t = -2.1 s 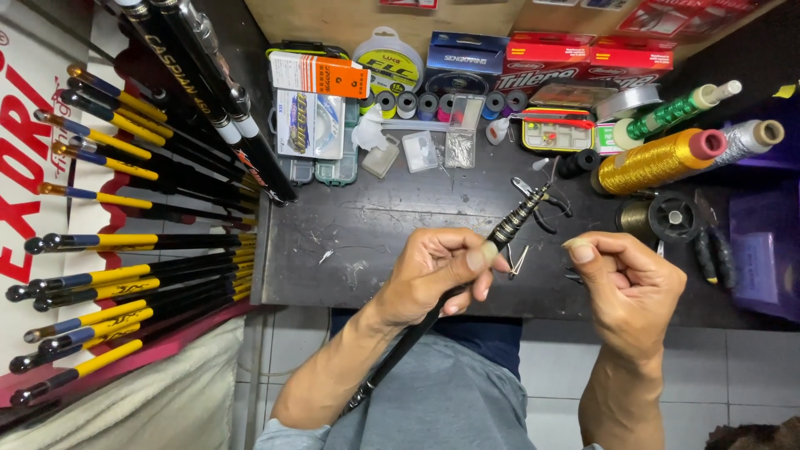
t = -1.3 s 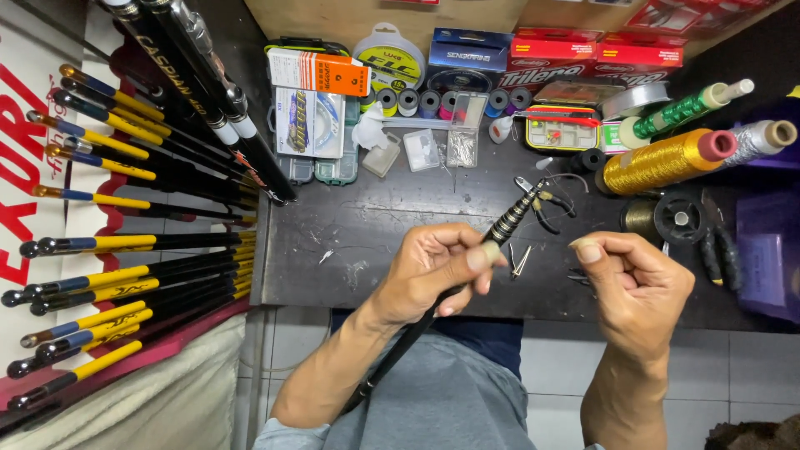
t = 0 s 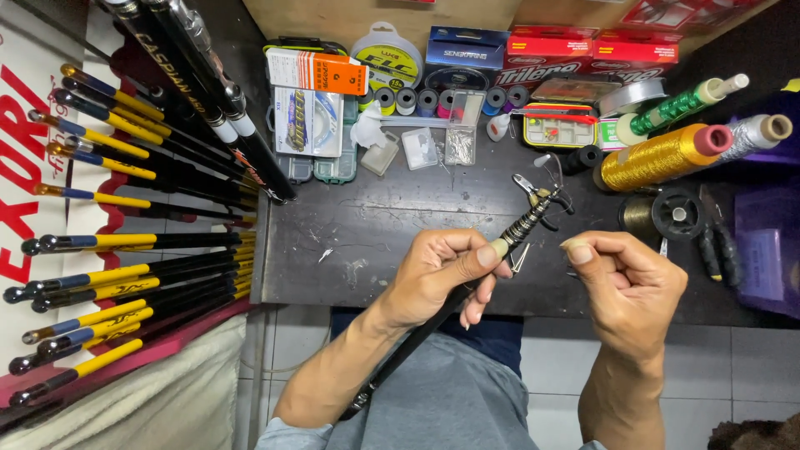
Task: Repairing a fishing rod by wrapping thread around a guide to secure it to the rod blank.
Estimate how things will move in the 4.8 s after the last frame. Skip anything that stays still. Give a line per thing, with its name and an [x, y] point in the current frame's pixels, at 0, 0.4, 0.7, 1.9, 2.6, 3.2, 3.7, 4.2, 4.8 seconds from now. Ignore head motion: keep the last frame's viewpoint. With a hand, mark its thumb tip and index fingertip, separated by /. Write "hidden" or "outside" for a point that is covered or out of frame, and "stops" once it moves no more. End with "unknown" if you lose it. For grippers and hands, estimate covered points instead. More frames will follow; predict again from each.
black telescopic fishing rod: [445, 309] [446, 308] [443, 307] [448, 308] [456, 311] [457, 312] [438, 316] [437, 332] [436, 320]
left hand: [498, 252]/[504, 274] [509, 280]/[501, 267] [501, 266]/[488, 272] [512, 277]/[489, 269] [506, 265]/[523, 282] [518, 271]/[514, 285] [486, 250]/[512, 274] [497, 294]/[478, 297] [480, 271]/[501, 288]
right hand: [575, 241]/[572, 244] [574, 246]/[571, 247] [580, 242]/[578, 245] [573, 244]/[570, 246] [571, 240]/[560, 240] [570, 252]/[558, 260] [561, 271]/[562, 266] [563, 277]/[567, 270] [580, 271]/[582, 266]

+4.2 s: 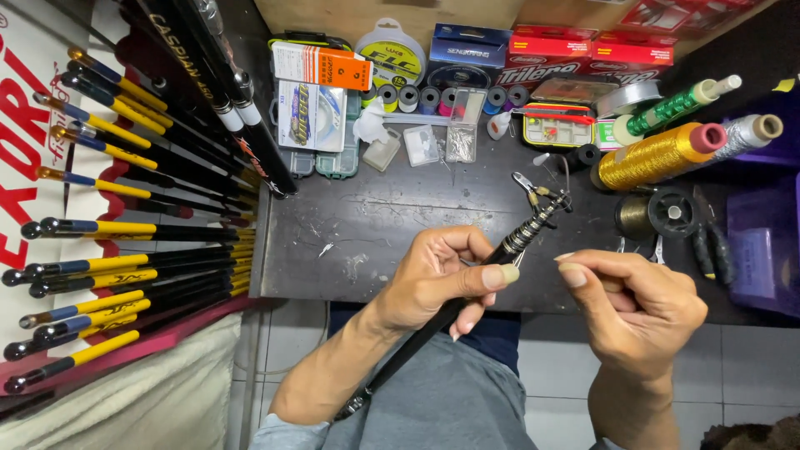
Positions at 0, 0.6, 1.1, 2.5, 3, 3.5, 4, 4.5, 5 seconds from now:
black telescopic fishing rod: [445, 312] [444, 302] [441, 283] [447, 293] [437, 287] [433, 288] [431, 283] [425, 282] [398, 272]
left hand: [505, 274]/[486, 280] [489, 252]/[507, 271] [500, 248]/[492, 236] [502, 259]/[505, 256] [516, 245]/[509, 243] [520, 249]/[512, 238] [526, 231]/[519, 233] [516, 218]/[509, 226] [468, 204]/[466, 207]
right hand: [568, 261]/[571, 255] [584, 257]/[585, 253] [579, 245]/[581, 244] [579, 250]/[579, 251] [576, 246]/[576, 248] [580, 255]/[583, 258] [569, 248]/[570, 250] [543, 247]/[543, 251] [508, 171]/[502, 168]

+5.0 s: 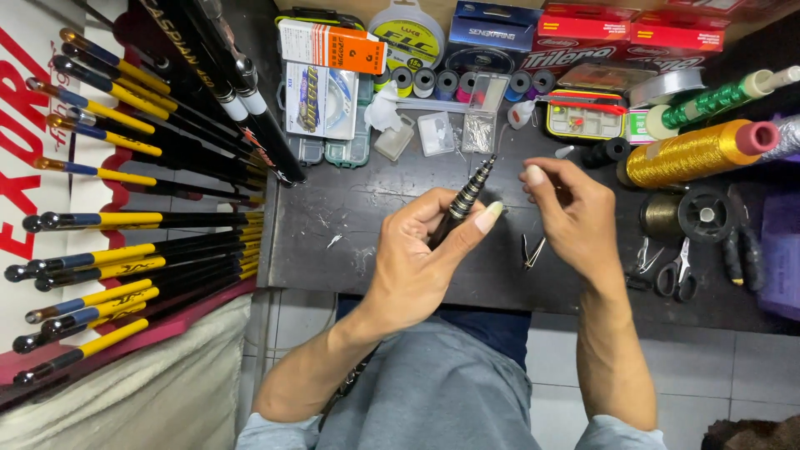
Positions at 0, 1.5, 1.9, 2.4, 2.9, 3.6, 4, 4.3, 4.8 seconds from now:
black telescopic fishing rod: [410, 288] [359, 270] [360, 271] [374, 277] [389, 287] [389, 289] [386, 287] [380, 281] [401, 282]
thin silver needle: hidden hidden hidden [466, 162] [458, 228] [458, 229] [498, 217] [515, 144] [495, 156]
left hand: [489, 217]/[486, 219] [422, 197]/[422, 199] [425, 199]/[423, 201] [448, 205]/[444, 205] [465, 216]/[459, 219] [466, 217]/[461, 221] [466, 215]/[457, 222] [455, 213]/[452, 216] [480, 219]/[476, 221]
right hand: [532, 173]/[525, 169] [444, 163]/[453, 168] [445, 164]/[452, 168] [479, 174]/[484, 177] [485, 243]/[493, 244] [485, 241]/[494, 242] [521, 231]/[530, 233] [519, 165]/[522, 169] [474, 164]/[489, 178]

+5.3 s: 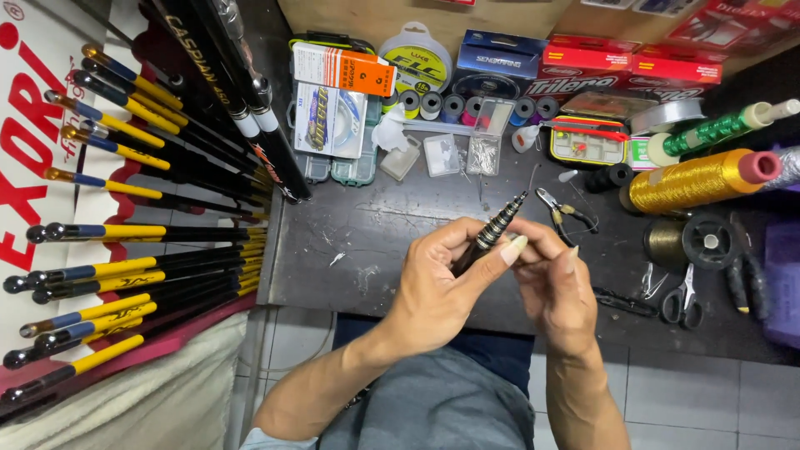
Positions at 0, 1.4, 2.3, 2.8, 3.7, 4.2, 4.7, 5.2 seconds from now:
black telescopic fishing rod: [428, 302] [436, 313] [438, 309] [442, 321] [454, 326] [459, 324] [458, 336] [459, 345]
left hand: [522, 246]/[520, 246] [515, 263]/[511, 256] [507, 276]/[498, 246] [501, 282]/[502, 260] [497, 283]/[483, 261] [512, 304]/[484, 276] [502, 306]/[495, 285] [500, 314]/[501, 300]
right hand: [568, 250]/[505, 219] [549, 246]/[542, 245] [549, 251]/[542, 250] [547, 264]/[536, 260] [513, 281]/[508, 266] [560, 312]/[505, 261] [527, 310]/[522, 313] [562, 332]/[551, 325]

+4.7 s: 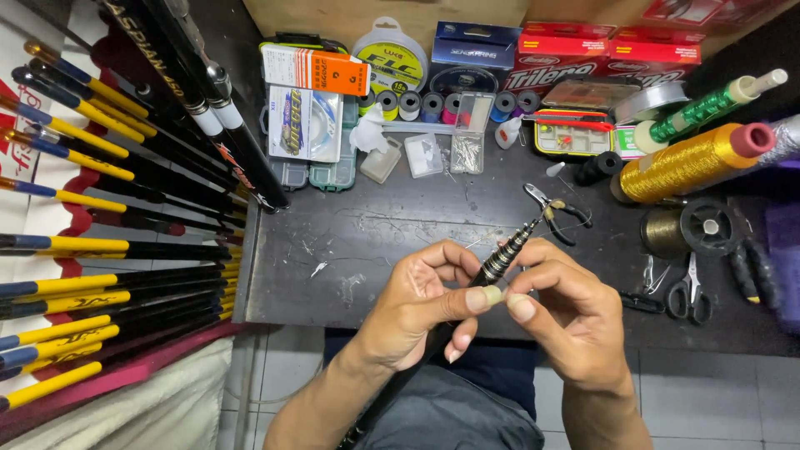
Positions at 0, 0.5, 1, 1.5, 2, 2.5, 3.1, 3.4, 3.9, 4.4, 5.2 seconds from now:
black telescopic fishing rod: [440, 335] [442, 346] [441, 347] [442, 348] [434, 343] [428, 335] [430, 339] [430, 338] [430, 336] [431, 339] [412, 325]
left hand: [487, 296]/[478, 275] [486, 307]/[487, 292] [483, 304]/[489, 301] [510, 327]/[518, 294] [520, 302]/[520, 292] [519, 312]/[507, 284] [517, 294]/[515, 289] [514, 288]/[510, 288] [510, 289]/[507, 283] [510, 289]/[509, 283] [487, 266]/[484, 263]
right hand: [514, 298]/[510, 303] [557, 322]/[545, 317] [559, 311]/[554, 313] [555, 305]/[547, 305] [548, 305]/[541, 306] [555, 322]/[551, 323] [551, 300]/[546, 302] [546, 299]/[541, 302] [526, 306]/[514, 284] [522, 302]/[513, 279] [533, 220]/[522, 208]

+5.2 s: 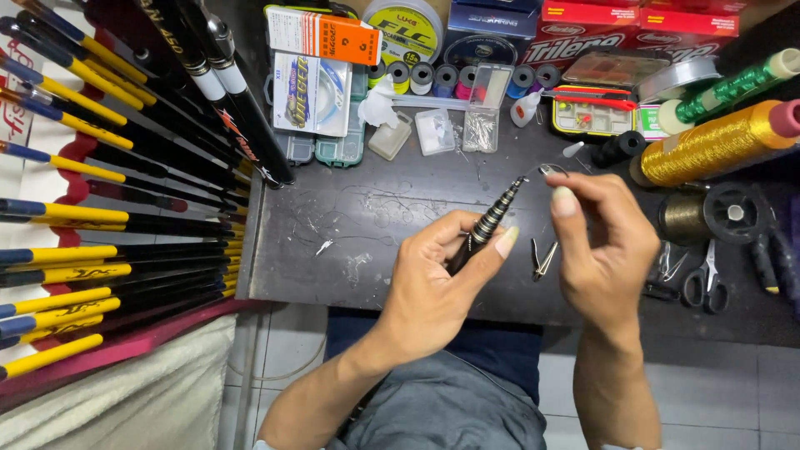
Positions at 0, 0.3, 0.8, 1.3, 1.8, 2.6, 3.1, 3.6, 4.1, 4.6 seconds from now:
black telescopic fishing rod: [428, 302] [392, 290] [373, 279] [371, 278] [369, 277] [398, 299] [398, 303] [397, 304] [393, 302] [392, 298]
thin silver needle: [478, 172] hidden hidden hidden hidden [468, 246] [468, 246] [470, 247] [529, 183] [508, 179]
left hand: [510, 242]/[506, 239] [461, 222]/[457, 226] [436, 215]/[434, 215] [433, 213]/[428, 215] [430, 212]/[428, 216] [473, 236]/[469, 232] [474, 240]/[471, 234] [474, 242]/[470, 237] [468, 237]/[465, 234] [468, 233]/[465, 232]
right hand: [560, 194]/[547, 182] [480, 168]/[490, 173] [461, 156]/[470, 162] [448, 157]/[449, 157] [448, 158]/[447, 157] [492, 264]/[501, 259] [491, 260]/[500, 256] [495, 263]/[503, 260] [548, 200]/[551, 202] [475, 161]/[486, 172]

